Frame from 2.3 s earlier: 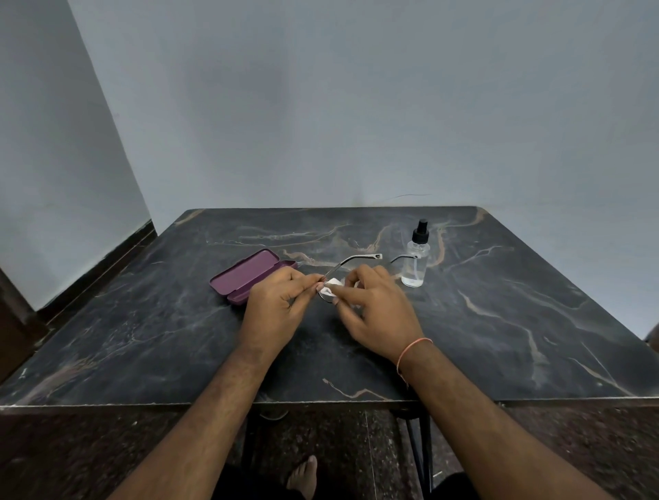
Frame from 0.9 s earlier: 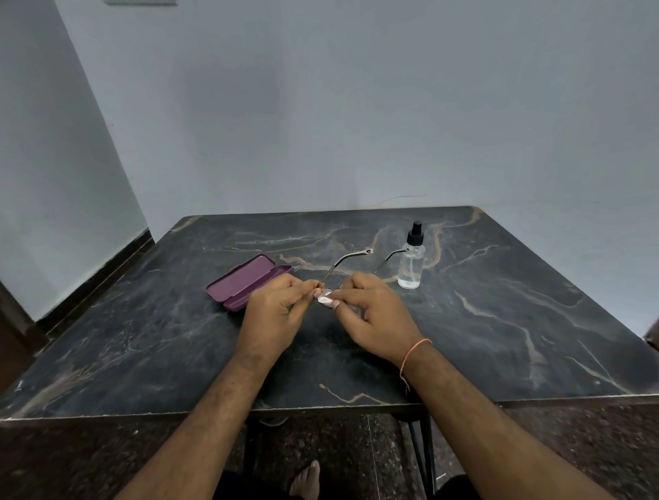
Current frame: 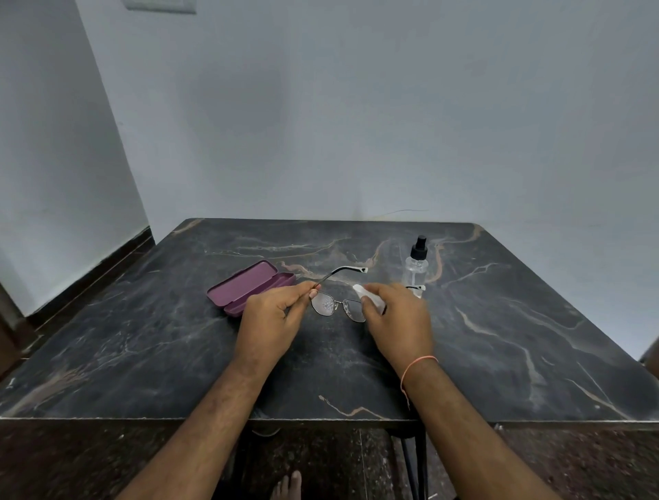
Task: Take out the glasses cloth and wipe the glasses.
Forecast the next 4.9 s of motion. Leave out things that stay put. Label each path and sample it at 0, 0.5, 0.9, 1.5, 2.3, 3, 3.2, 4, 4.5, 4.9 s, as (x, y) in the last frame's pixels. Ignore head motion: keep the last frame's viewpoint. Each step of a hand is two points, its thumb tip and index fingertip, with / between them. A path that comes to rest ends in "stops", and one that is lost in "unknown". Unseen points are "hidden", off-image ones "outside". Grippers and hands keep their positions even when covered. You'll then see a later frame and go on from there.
metal-framed eyeglasses: (339, 303) (337, 304) (337, 303) (341, 303) (337, 303) (329, 302) (326, 296) (340, 276) (342, 273) (345, 264)
white glasses cloth: (368, 297) (360, 313) (361, 312) (361, 304) (361, 314) (353, 307) (340, 316) (322, 296) (329, 301) (326, 290)
left hand: (312, 293)/(312, 277) (310, 290)/(310, 275) (309, 292)/(311, 275) (312, 294)/(313, 278) (310, 292)/(310, 273) (297, 285)/(294, 270) (296, 285)/(293, 270) (299, 280)/(299, 268) (295, 280)/(300, 269) (300, 282)/(305, 271)
right hand: (367, 295)/(366, 286) (357, 307)/(353, 311) (357, 307)/(354, 314) (361, 301)/(355, 301) (361, 307)/(358, 315) (359, 297)/(352, 299) (345, 303)/(335, 299) (328, 294)/(321, 285) (327, 295)/(320, 290) (332, 288)/(322, 277)

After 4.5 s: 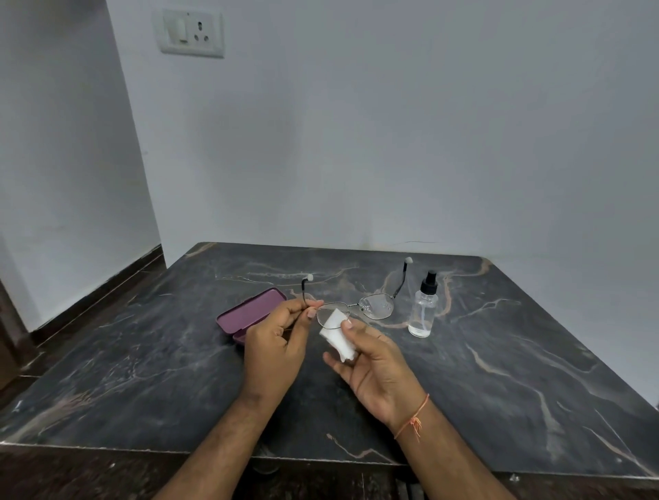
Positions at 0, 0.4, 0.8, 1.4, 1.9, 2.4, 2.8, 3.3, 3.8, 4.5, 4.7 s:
metal-framed eyeglasses: (353, 306) (357, 298) (354, 297) (353, 297) (356, 297) (354, 299) (356, 303) (351, 307) (346, 312) (330, 302) (336, 301)
white glasses cloth: (340, 334) (337, 323) (329, 325) (338, 333) (344, 325) (330, 325) (343, 324) (330, 332) (345, 319) (351, 317) (360, 316)
left hand: (307, 311)/(312, 300) (311, 314)/(316, 303) (309, 313)/(318, 301) (306, 312)/(310, 303) (309, 315)/(312, 303) (307, 314)/(313, 302) (305, 317)/(312, 303) (302, 311)/(310, 298) (299, 308)/(307, 297) (286, 303)/(291, 289) (291, 303)/(297, 289)
right hand: (338, 329)/(331, 323) (343, 321)/(333, 309) (338, 322)/(321, 310) (340, 322)/(330, 320) (342, 323)/(337, 312) (338, 323)/(323, 313) (339, 327)/(335, 310) (333, 329)/(324, 320) (336, 332)/(338, 306) (349, 322)/(347, 304) (354, 320)/(361, 301)

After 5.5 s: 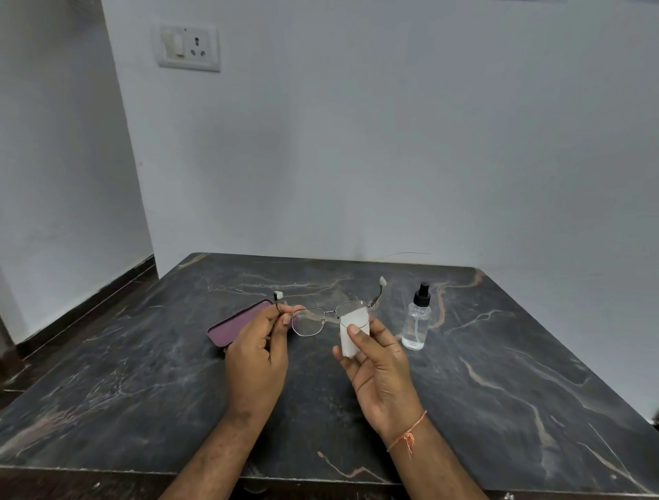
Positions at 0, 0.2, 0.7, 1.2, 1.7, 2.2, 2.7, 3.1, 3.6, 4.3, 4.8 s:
metal-framed eyeglasses: (331, 313) (331, 315) (333, 312) (332, 311) (338, 315) (336, 314) (338, 313) (337, 314) (335, 312) (321, 329) (337, 333)
white glasses cloth: (354, 331) (346, 324) (356, 335) (352, 334) (340, 329) (343, 339) (362, 337) (345, 327) (351, 347) (359, 363) (376, 342)
left hand: (285, 317)/(291, 302) (286, 319)/(293, 303) (288, 320)/(294, 305) (287, 319)/(293, 304) (292, 322)/(300, 307) (290, 321)/(298, 307) (291, 321)/(295, 306) (293, 322)/(298, 305) (290, 321)/(294, 306) (279, 317)/(283, 311) (299, 328)/(300, 316)
right hand: (347, 332)/(350, 317) (347, 332)/(347, 310) (350, 332)/(353, 317) (352, 329)/(354, 320) (349, 330)/(345, 316) (346, 333)/(342, 322) (350, 332)/(361, 317) (349, 330)/(351, 314) (347, 331)/(350, 330) (364, 356)/(354, 347) (373, 341)/(373, 333)

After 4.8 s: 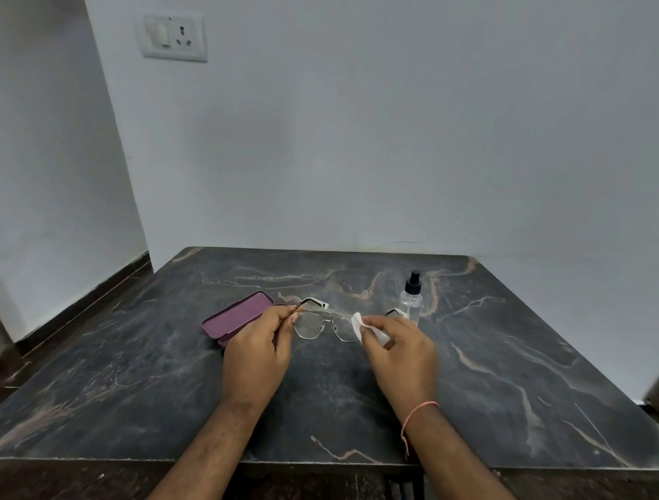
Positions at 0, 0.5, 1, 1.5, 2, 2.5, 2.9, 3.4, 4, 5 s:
metal-framed eyeglasses: (328, 322) (329, 336) (327, 339) (329, 339) (331, 337) (334, 338) (339, 340) (337, 340) (337, 338) (330, 311)
white glasses cloth: (368, 330) (347, 343) (346, 351) (349, 353) (354, 352) (355, 351) (334, 332) (335, 328) (334, 329) (312, 330)
left hand: (291, 318)/(292, 306) (301, 325)/(301, 315) (297, 322)/(299, 314) (300, 322)/(300, 315) (303, 323)/(303, 315) (305, 323)/(306, 315) (315, 329)/(315, 322) (316, 334)/(317, 324) (317, 330)/(316, 323) (289, 312)/(289, 307)
right hand: (365, 329)/(364, 321) (346, 346)/(340, 337) (343, 352)/(338, 347) (349, 352)/(343, 352) (358, 347)/(351, 351) (360, 346)/(355, 354) (339, 343)/(330, 332) (335, 347)/(325, 336) (333, 348)/(322, 335) (315, 330)/(311, 323)

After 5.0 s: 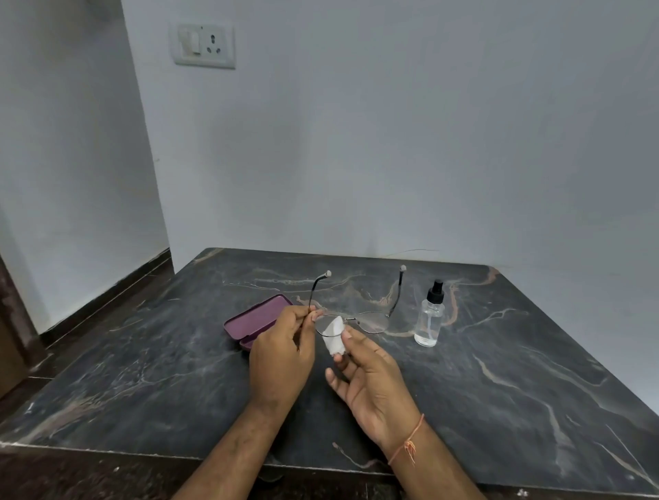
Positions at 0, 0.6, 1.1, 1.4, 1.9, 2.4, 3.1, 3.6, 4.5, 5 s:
metal-framed eyeglasses: (352, 318) (357, 329) (361, 321) (358, 322) (357, 322) (359, 326) (339, 320) (340, 328) (348, 335) (358, 337)
white glasses cloth: (335, 336) (326, 348) (338, 333) (330, 345) (340, 341) (328, 351) (337, 350) (418, 355) (465, 374) (465, 374)
left hand: (312, 317)/(311, 312) (312, 321)/(319, 315) (316, 320)/(320, 312) (313, 319)/(319, 312) (313, 319)/(318, 310) (312, 320)/(319, 314) (298, 312)/(303, 307) (297, 312)/(299, 309) (306, 315)/(308, 306) (315, 324)/(323, 308)
right hand: (338, 335)/(333, 328) (330, 340)/(318, 337) (337, 337)/(333, 323) (335, 336)/(321, 334) (337, 338)/(338, 326) (332, 335)/(319, 337) (336, 339)/(331, 337) (418, 360)/(420, 358) (399, 327)/(386, 321) (401, 325)/(393, 321)

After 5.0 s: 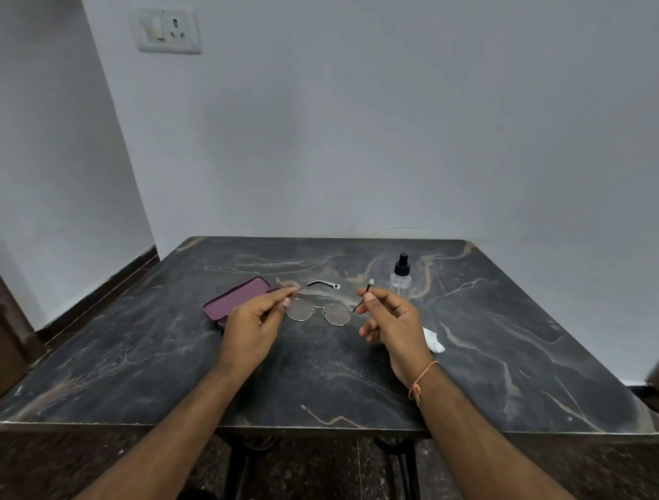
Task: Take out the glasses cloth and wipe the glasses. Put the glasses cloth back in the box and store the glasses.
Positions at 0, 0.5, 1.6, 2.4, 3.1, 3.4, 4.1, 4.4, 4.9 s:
metal-framed eyeglasses: (318, 307) (320, 316) (311, 328) (318, 340) stops
white glasses cloth: (431, 340) (431, 340) (431, 340) (406, 333) (362, 316) (340, 325) (328, 326) (324, 325) (280, 308)
left hand: (286, 301)/(293, 285) (288, 320)/(304, 300) (295, 331)/(295, 322) (293, 338)/(300, 312) (285, 332)/(296, 309) (295, 329)/(299, 311) (320, 340)/(328, 312) (292, 320)/(301, 312) (228, 309)/(245, 306)
right hand: (366, 297)/(359, 293) (355, 308)/(350, 305) (330, 337)/(331, 337) (382, 335)/(381, 319) (371, 313)/(371, 314) (346, 320)/(346, 322) (332, 335)/(330, 318) (344, 331)/(337, 319) (312, 299)/(303, 298)

